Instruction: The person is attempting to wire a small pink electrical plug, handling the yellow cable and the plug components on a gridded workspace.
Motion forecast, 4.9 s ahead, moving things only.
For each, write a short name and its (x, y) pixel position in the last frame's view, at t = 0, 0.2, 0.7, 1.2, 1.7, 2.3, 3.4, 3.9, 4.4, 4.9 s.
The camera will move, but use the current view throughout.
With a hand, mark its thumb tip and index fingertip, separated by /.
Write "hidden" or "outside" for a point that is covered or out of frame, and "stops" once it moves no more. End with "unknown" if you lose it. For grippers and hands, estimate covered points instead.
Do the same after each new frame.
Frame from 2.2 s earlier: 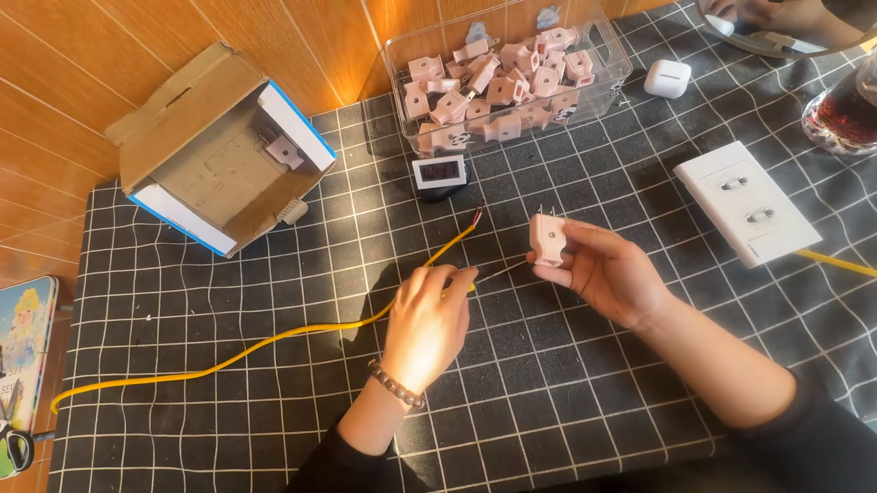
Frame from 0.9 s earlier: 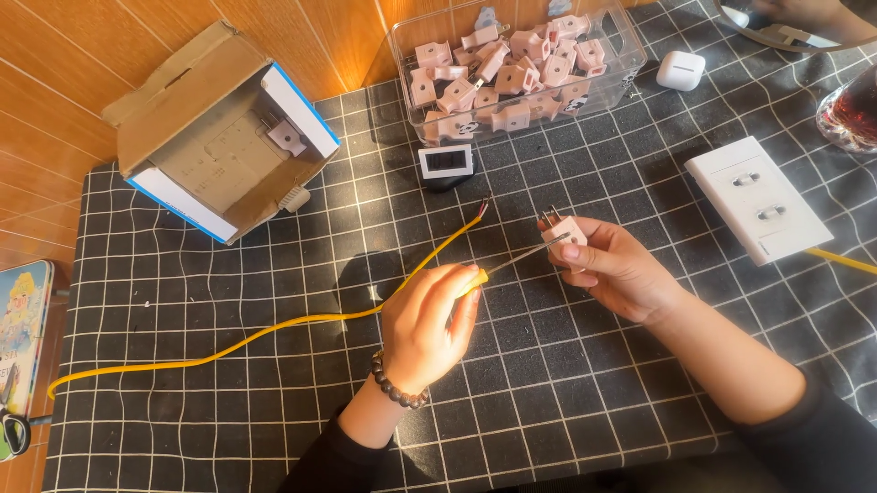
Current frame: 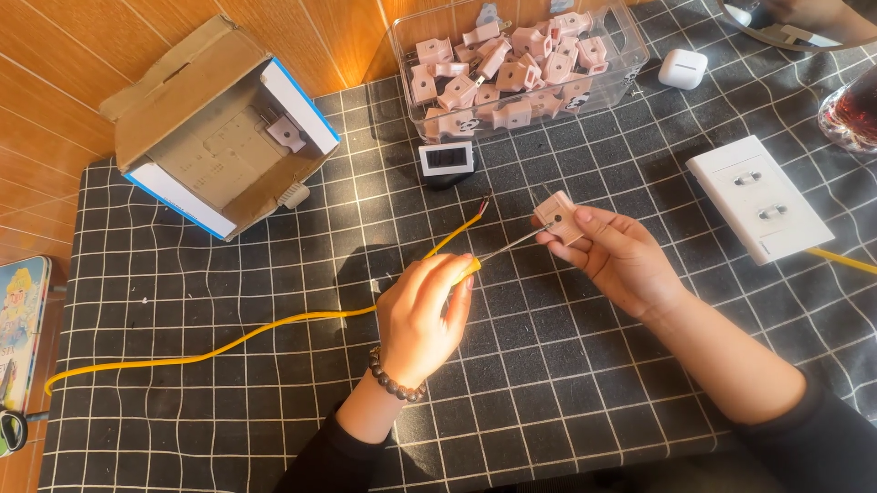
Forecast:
left hand: (467, 272)/(474, 257) (466, 273)/(473, 258) (464, 274)/(471, 259) (461, 272)/(470, 259) (462, 276)/(469, 261) (471, 284)/(477, 265) (438, 259)/(466, 271) (471, 269)/(465, 242) (467, 269)/(466, 244) (456, 258)/(468, 250)
right hand: (579, 210)/(551, 213) (586, 204)/(562, 214) (586, 207)/(566, 215) (584, 211)/(566, 220) (586, 211)/(561, 215) (579, 229)/(570, 222) (550, 252)/(561, 231) (554, 245)/(562, 231) stops

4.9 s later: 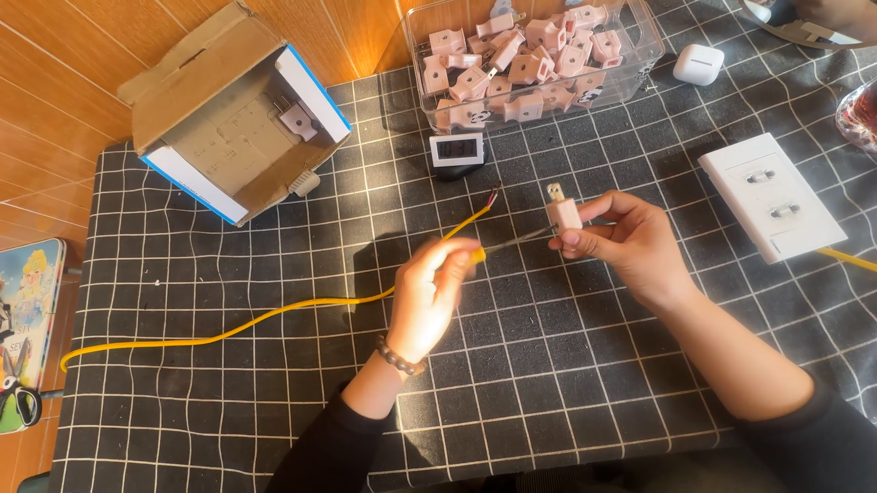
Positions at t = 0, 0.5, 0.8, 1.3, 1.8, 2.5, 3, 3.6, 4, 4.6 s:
pink plug housing: (563, 216) (561, 219) (564, 217) (562, 220) (563, 216) (576, 220) (588, 219) (577, 235) (592, 219) (621, 205)
metal plug prong: (555, 192) (551, 194) (554, 192) (551, 196) (555, 192) hidden hidden hidden hidden (580, 216)
left hand: (463, 249)/(476, 241) (452, 250)/(472, 254) (462, 251)/(474, 242) (455, 249)/(474, 257) (478, 262)/(475, 234) (458, 250)/(474, 255) (456, 249)/(470, 254) (465, 251)/(473, 255) stops
right hand: (563, 238)/(571, 225) (560, 238)/(567, 225) (559, 234)/(564, 200) (556, 238)/(557, 200) (560, 233)/(560, 199) (572, 228)/(591, 204) (580, 201)/(574, 205) (582, 212)/(559, 230) (604, 199)/(584, 208) (631, 188)/(637, 191)

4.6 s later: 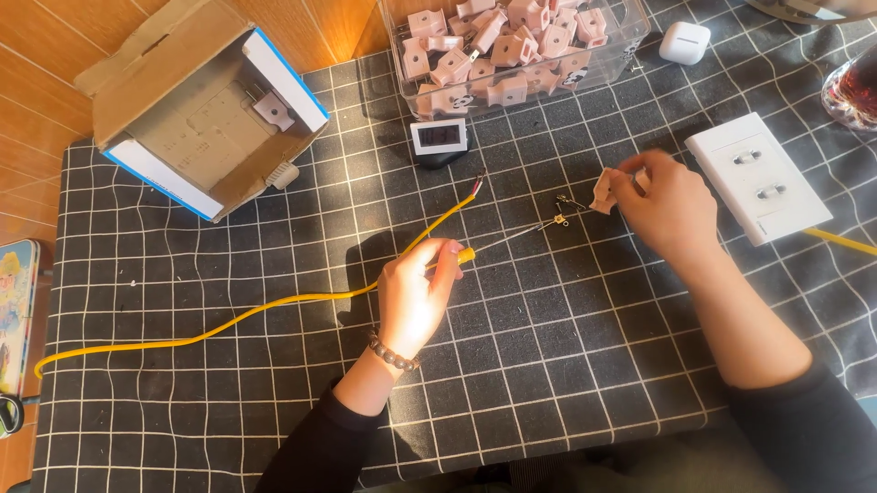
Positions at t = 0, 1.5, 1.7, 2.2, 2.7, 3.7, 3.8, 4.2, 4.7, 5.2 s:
pink plug housing: (608, 190) (622, 164) stops
left hand: (453, 244)/(461, 247) (454, 246)/(463, 249) (453, 246)/(462, 248) (453, 247)/(463, 249) (476, 260)/(472, 233) (475, 259)/(475, 238) (474, 258)/(475, 227) (471, 260)/(470, 226) (455, 247)/(467, 243) (448, 247)/(460, 249)
right hand: (619, 172)/(625, 175) (602, 193)/(604, 177) (584, 214)/(587, 205) (577, 217)/(580, 211) (571, 202)/(561, 199) (563, 219)/(559, 209) (563, 214)/(561, 205) (564, 216)/(560, 207) stops

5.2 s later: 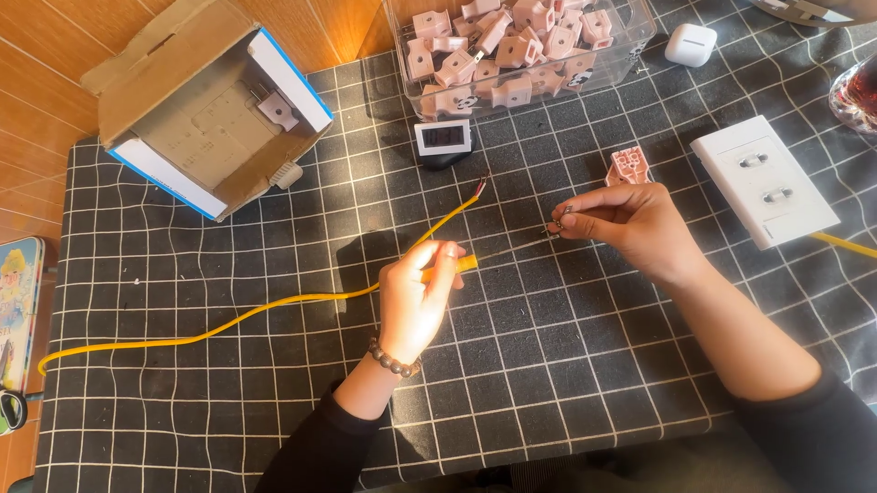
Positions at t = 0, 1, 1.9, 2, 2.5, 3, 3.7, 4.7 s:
yellow cable: (274, 303) (274, 303) (274, 303) (274, 303) (274, 303) (274, 303) (274, 303) (279, 328)
metal plug prong: (562, 219) (558, 253) stops
metal plug prong: (547, 230) (547, 230) (563, 216) stops
left hand: (450, 248)/(462, 251) (449, 245)/(460, 248) (471, 259)/(485, 245) (472, 260)/(487, 249) (459, 249)/(468, 240) (474, 258)/(474, 236) (470, 253)/(467, 242) (452, 261)/(480, 240)

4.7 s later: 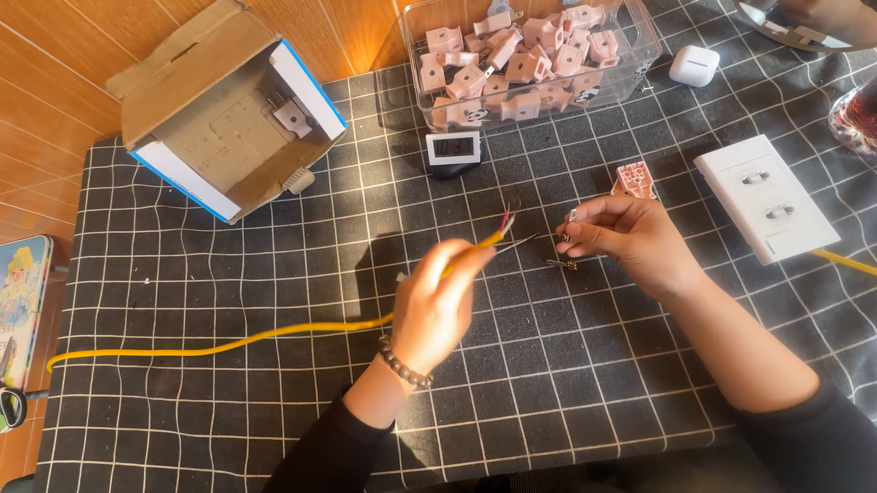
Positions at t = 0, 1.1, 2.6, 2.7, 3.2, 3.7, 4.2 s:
yellow-handled screwdriver: (482, 255) (482, 255) (482, 255) (482, 255) (458, 235) (466, 259) (471, 258)
yellow cable: (290, 329) (301, 314) (301, 332) (300, 333) (302, 323) (305, 316) (304, 316)
metal plug prong: (569, 227) (552, 262) (545, 266) (546, 263) (550, 242) stops
left hand: (461, 268)/(489, 248) (491, 291)/(533, 287) (515, 311)/(540, 289) (491, 283)/(507, 253) (440, 241)/(449, 227) (451, 259)/(455, 251) (465, 270)/(477, 275)
right hand: (571, 232)/(570, 223) (555, 261)/(546, 255) (546, 266)/(540, 265) (546, 263)/(540, 262) (554, 239)/(547, 237) (559, 232)/(556, 228) (557, 237)/(556, 234)

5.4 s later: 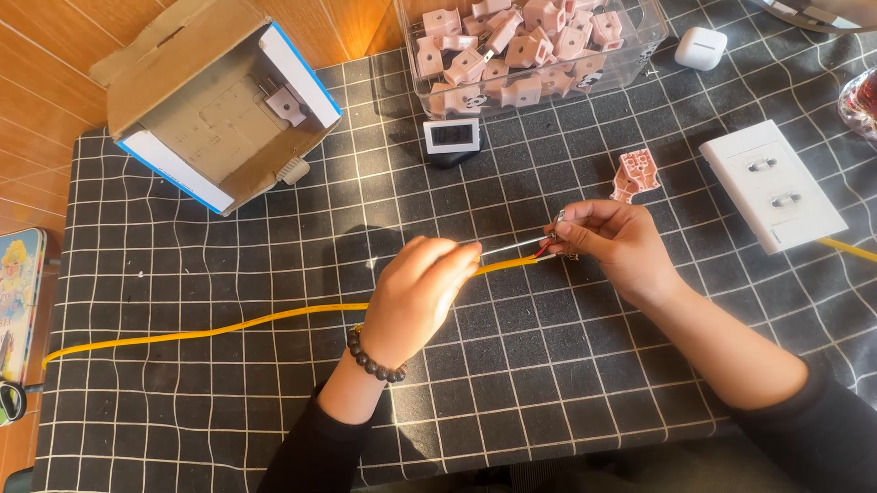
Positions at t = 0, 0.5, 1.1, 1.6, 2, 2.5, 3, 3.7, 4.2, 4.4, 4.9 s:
yellow-handled screwdriver: (486, 252) (489, 301) (480, 300) (478, 302) (482, 306) (484, 305) (486, 301) (455, 295) (455, 244) (458, 240) (455, 251)
yellow cable: (296, 311) (299, 316) (297, 314) (294, 318) (295, 323) (296, 327) (297, 330) (293, 318) stops
metal plug prong: hidden (572, 253) (568, 237) (564, 225) (568, 223) (558, 226) (559, 228) (559, 232) (556, 234) (555, 234) (550, 240)
metal plug prong: (554, 230) (553, 228) (542, 214) (546, 215) (549, 215) (548, 217) (541, 215) (540, 217) (541, 220) (540, 220) (537, 225)
left hand: (469, 267)/(480, 248) (492, 277)/(487, 265) (485, 269)/(480, 259) (485, 271)/(483, 261) (488, 273)/(488, 265) (491, 277)/(491, 269) (489, 277)/(487, 268) (461, 254)/(461, 228) (456, 261)/(453, 239) (451, 259)/(456, 232) (443, 258)/(450, 249)
right hand: (558, 226)/(557, 223) (556, 226)/(555, 221) (554, 255)/(554, 249) (572, 229)/(561, 216) (576, 219)/(568, 215) (567, 223)/(568, 221) (563, 231)/(562, 222) (564, 234)/(556, 232) (560, 235)/(553, 231) (558, 236)/(554, 232) (551, 245)/(548, 240)

